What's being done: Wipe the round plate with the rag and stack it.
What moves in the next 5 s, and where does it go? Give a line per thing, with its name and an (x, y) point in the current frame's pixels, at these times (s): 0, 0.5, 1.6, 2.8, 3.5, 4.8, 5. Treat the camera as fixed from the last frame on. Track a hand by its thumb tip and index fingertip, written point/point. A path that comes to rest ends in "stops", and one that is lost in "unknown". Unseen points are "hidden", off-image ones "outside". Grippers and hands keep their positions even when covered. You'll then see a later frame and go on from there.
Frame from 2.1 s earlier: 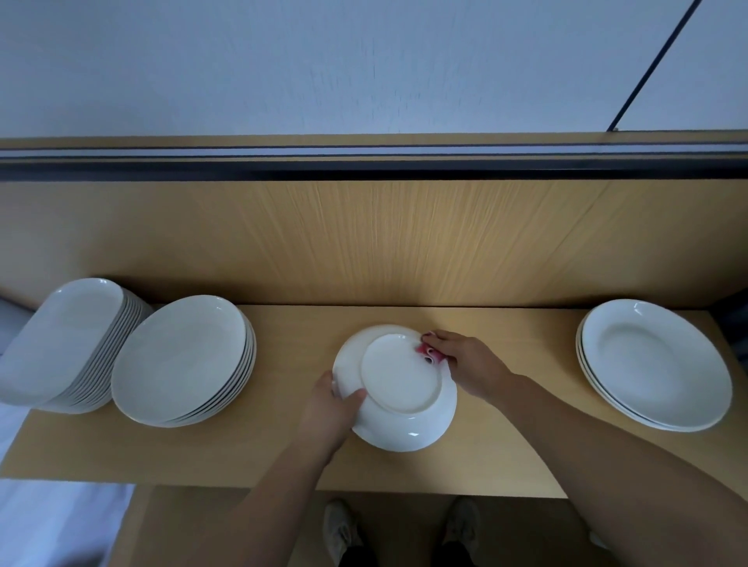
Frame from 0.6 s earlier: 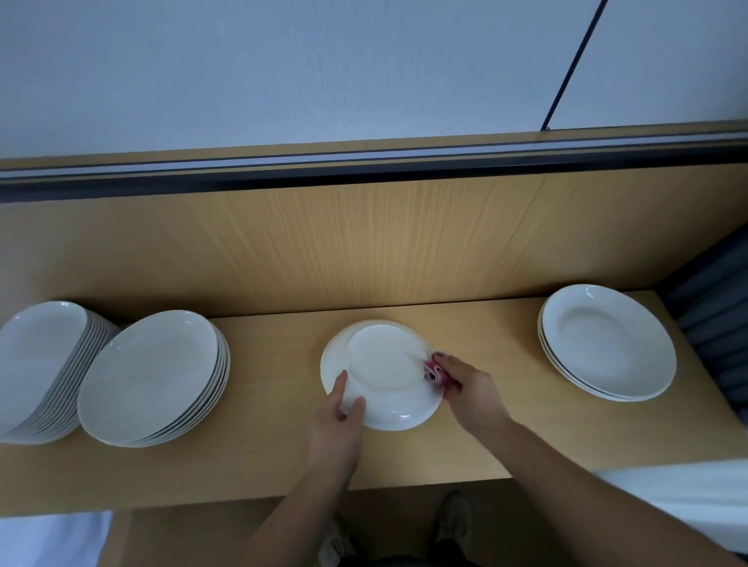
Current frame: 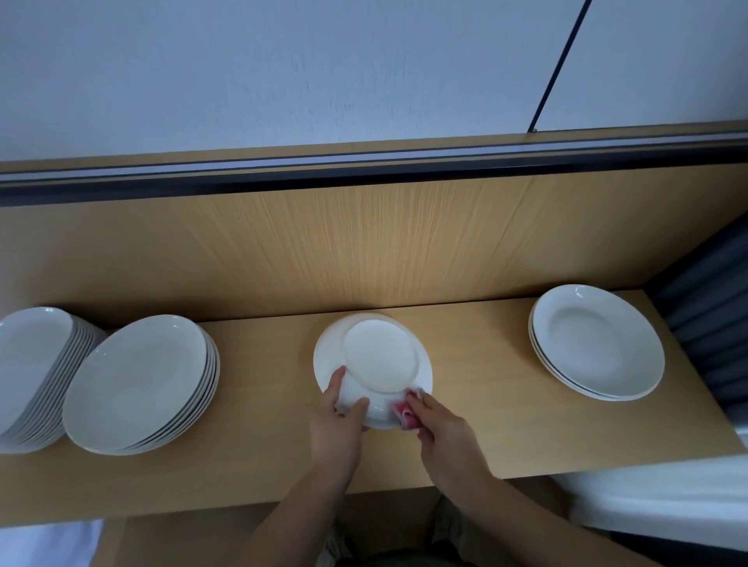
pink rag: (408, 413) (427, 350) (289, 349) (265, 374) (548, 362) (656, 329) (619, 314)
round white plate: (373, 369) (367, 352) (186, 342) (188, 352) (145, 374) stops
round white plate: (597, 340) (597, 340) (597, 340) (597, 340) (597, 340) (593, 339) (555, 338)
left hand: (365, 397)/(339, 365) (362, 369)/(344, 356) (144, 442)/(149, 406) (146, 423)/(146, 435) (466, 337)/(460, 326) (533, 321)/(533, 312) (489, 319)/(492, 311)
right hand: (420, 423)/(407, 390) (448, 357)/(423, 333) (317, 350)/(278, 336) (292, 377)/(255, 361) (568, 375)/(545, 349) (674, 334)/(652, 313) (636, 320)/(616, 296)

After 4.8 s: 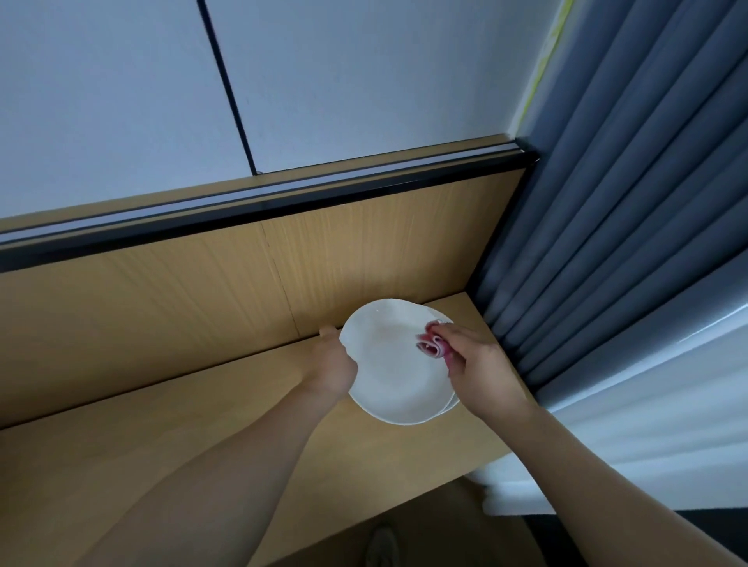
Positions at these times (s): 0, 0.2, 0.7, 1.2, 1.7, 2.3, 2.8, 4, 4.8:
pink rag: (435, 344) (395, 339) (211, 414) (158, 444) (136, 436) (127, 518) (173, 494) (170, 543) (241, 433)
round white plate: (396, 361) (355, 370) (204, 464) (181, 472) (172, 475) (179, 469) (172, 474) (183, 469) (174, 464)
left hand: (341, 355)/(340, 345) (287, 366)/(292, 357) (114, 488)/(115, 472) (92, 504)/(89, 491) (109, 542)/(91, 475) (112, 538)/(94, 476) (107, 545)/(102, 481) (114, 544)/(121, 528) (207, 511)/(211, 474)
right hand: (449, 346)/(429, 329) (411, 342)/(389, 322) (229, 411)/(201, 396) (183, 442)/(147, 434) (156, 437)/(134, 429) (141, 529)/(119, 516) (196, 473)/(166, 493) (192, 535)/(180, 528) (268, 423)/(243, 439)

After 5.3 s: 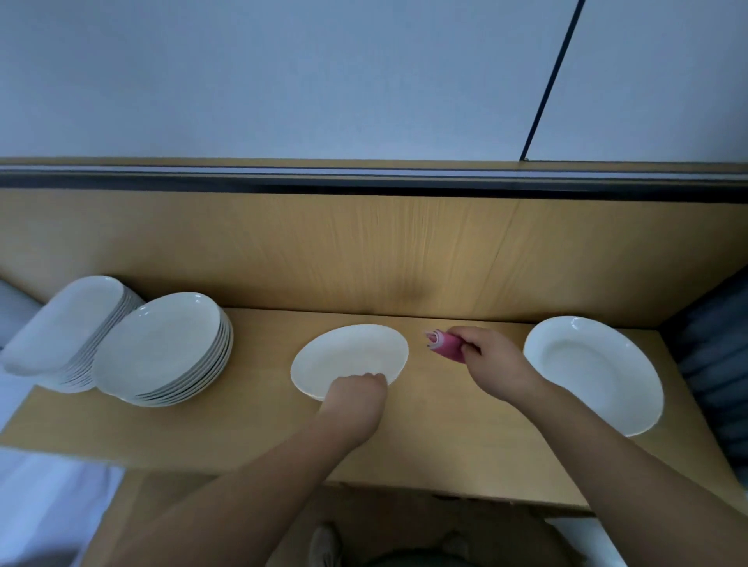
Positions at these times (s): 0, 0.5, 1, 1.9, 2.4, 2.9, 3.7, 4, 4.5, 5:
pink rag: (445, 344) (457, 305) (422, 311) (326, 322) (373, 367) (367, 345) (386, 352) (384, 367) (383, 366) (374, 392)
round white plate: (349, 361) (391, 359) (362, 365) (323, 372) (321, 381) (325, 378) (335, 370) stops
left hand: (359, 393)/(371, 382) (390, 330)/(382, 331) (349, 327)/(347, 337) (302, 380)/(302, 336) (301, 389)/(297, 348) (301, 378)/(295, 348) (311, 387)/(305, 353) (314, 389)/(306, 358) (326, 394)/(310, 358) (330, 395)/(314, 360)
right hand: (468, 344)/(441, 344) (483, 306)/(448, 301) (447, 309)/(413, 310) (342, 324)/(317, 313) (379, 378)/(369, 360) (367, 347)/(357, 345) (387, 354)/(376, 349) (384, 367)/(380, 358) (393, 381)/(386, 352) (398, 413)/(374, 375)

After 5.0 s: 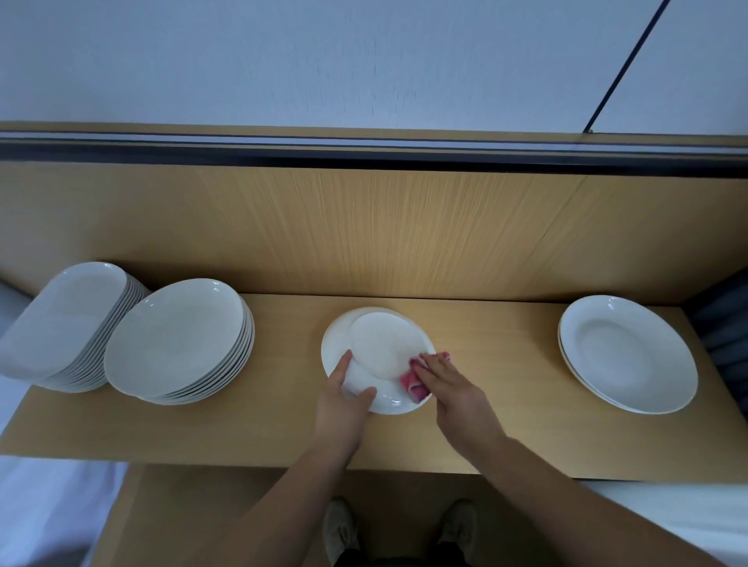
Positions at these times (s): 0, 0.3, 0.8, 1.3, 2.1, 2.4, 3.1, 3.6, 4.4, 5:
pink rag: (417, 381) (396, 370) (378, 327) (418, 322) (387, 298) (344, 305) (296, 313) (306, 323) (626, 347) (707, 368)
round white plate: (379, 360) (378, 360) (382, 356) (390, 340) (273, 310) (207, 334) (185, 327) (180, 331) stops
round white plate: (628, 353) (628, 353) (628, 353) (628, 353) (628, 353) (628, 353) (628, 353) (628, 353) (628, 353) (651, 349)
left hand: (374, 386)/(352, 350) (376, 385)/(353, 352) (376, 376)/(355, 346) (381, 346)/(375, 332) (265, 361)/(261, 328) (197, 385)/(213, 346) (178, 377)/(197, 351) (199, 365)/(202, 375) (517, 317)/(510, 313) (566, 330)/(555, 326)
right hand: (442, 401)/(417, 364) (417, 372)/(386, 352) (392, 324)/(368, 308) (431, 318)/(407, 314) (408, 300)/(381, 289) (370, 302)/(337, 296) (323, 310)/(287, 302) (335, 321)/(299, 311) (650, 357)/(626, 331) (722, 378)/(703, 352)

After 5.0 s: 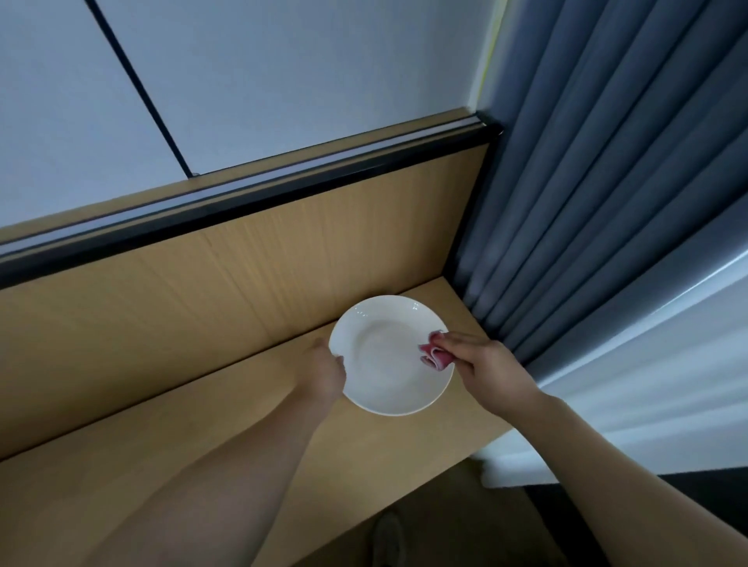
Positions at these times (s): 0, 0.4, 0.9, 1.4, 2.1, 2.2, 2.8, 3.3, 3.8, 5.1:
pink rag: (436, 353) (435, 341) (390, 332) (218, 423) (143, 481) (134, 479) (114, 488) (140, 544) (147, 505) (184, 538)
round white plate: (390, 354) (389, 351) (339, 375) (184, 483) (150, 511) (147, 511) (126, 519) (119, 523) (126, 521) (135, 517)
left hand: (335, 355)/(329, 352) (327, 350)/(322, 343) (271, 371)/(281, 362) (99, 500)/(110, 477) (82, 536)/(83, 520) (86, 531)/(82, 515) outside/(85, 521) outside/(76, 522) outside/(90, 514) outside/(111, 548)
right hand: (448, 357)/(429, 338) (452, 341)/(432, 327) (408, 333)/(386, 314) (243, 417)/(207, 408) (164, 472)/(133, 474) (152, 467)/(128, 479) (125, 517)/(104, 477) outside (167, 491)/(137, 518) outside/(186, 558)

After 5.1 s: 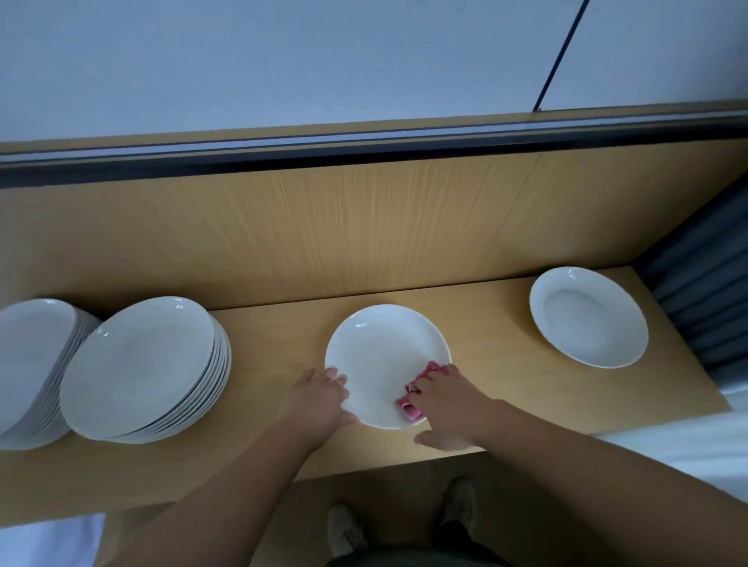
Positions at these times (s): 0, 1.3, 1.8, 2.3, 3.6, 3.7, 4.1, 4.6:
pink rag: (417, 395) (526, 325) (521, 291) (472, 295) (396, 309) (413, 318) (388, 312) (421, 337)
round white plate: (388, 366) (392, 356) (451, 324) (420, 350) (380, 363) (379, 362) (385, 364) (385, 369)
left hand: (358, 408)/(351, 387) (429, 389)/(426, 362) (443, 306)/(430, 311) (392, 315)/(394, 311) (358, 379)/(346, 340) (359, 379)/(346, 338) (366, 367)/(353, 329) (365, 375)/(345, 339)
right hand: (418, 435)/(412, 411) (538, 323)/(514, 318) (537, 292)/(511, 280) (494, 294)/(453, 283) (401, 311)/(388, 313) (414, 322)/(400, 320) (404, 315)/(380, 309) (427, 344)/(412, 332)

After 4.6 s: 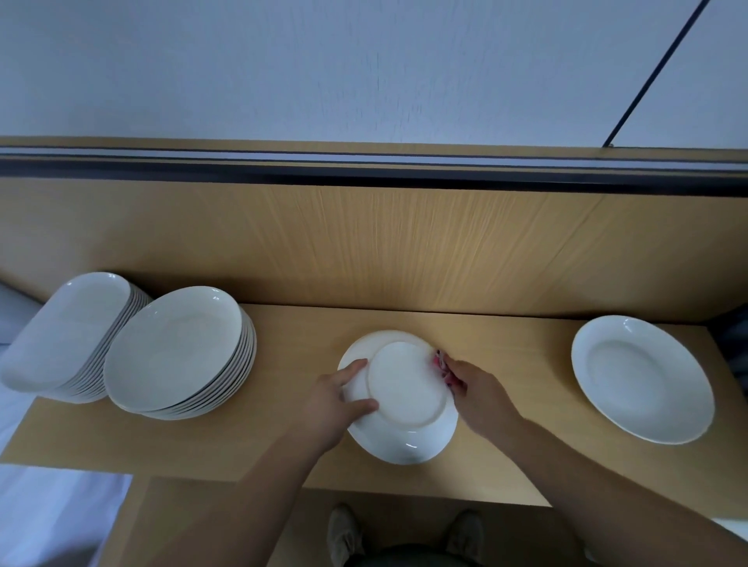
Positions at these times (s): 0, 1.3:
round white plate: (399, 396) (398, 379)

